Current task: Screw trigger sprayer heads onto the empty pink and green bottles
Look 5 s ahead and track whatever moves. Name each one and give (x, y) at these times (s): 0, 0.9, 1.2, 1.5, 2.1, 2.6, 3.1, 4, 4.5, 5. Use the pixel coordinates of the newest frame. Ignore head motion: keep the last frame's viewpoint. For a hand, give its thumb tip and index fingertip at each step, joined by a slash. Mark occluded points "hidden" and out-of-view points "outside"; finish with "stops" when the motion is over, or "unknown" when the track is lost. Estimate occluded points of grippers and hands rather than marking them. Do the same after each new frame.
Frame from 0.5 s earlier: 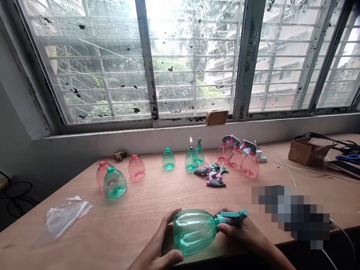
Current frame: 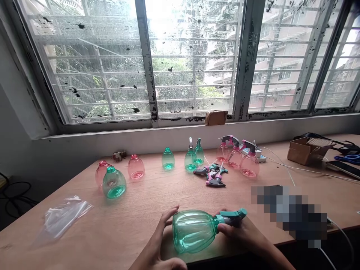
green spray bottle with trigger head: (196, 230) (196, 232) (194, 230) (194, 231) (191, 225) (193, 227) (194, 229) (203, 177) (186, 167) (180, 165)
left hand: (185, 265)/(178, 212) (181, 248)/(179, 211) (179, 254)/(176, 209) (176, 240)/(177, 210) (175, 236)/(175, 210) (180, 247)/(174, 209) (186, 257)/(176, 213) (183, 251)/(177, 212) (179, 250)/(181, 217) (181, 252)/(183, 217)
right hand: (217, 227)/(216, 225) (217, 228)/(214, 225) (217, 231)/(213, 225) (218, 229)/(210, 217) (219, 211)/(214, 216) (220, 207)/(217, 222) (219, 204)/(222, 226) (198, 157)/(201, 159) (187, 151)/(188, 147) (167, 161)/(166, 149)

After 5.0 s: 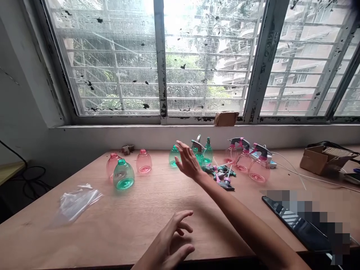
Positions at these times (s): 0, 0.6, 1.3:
empty green bottle: (174, 157) (169, 164) (187, 222)
left hand: (190, 248)/(192, 214) (184, 234)/(178, 202) (192, 246)/(180, 210)
right hand: (176, 158)/(175, 146) (165, 162)/(168, 156) (222, 170)/(222, 169)

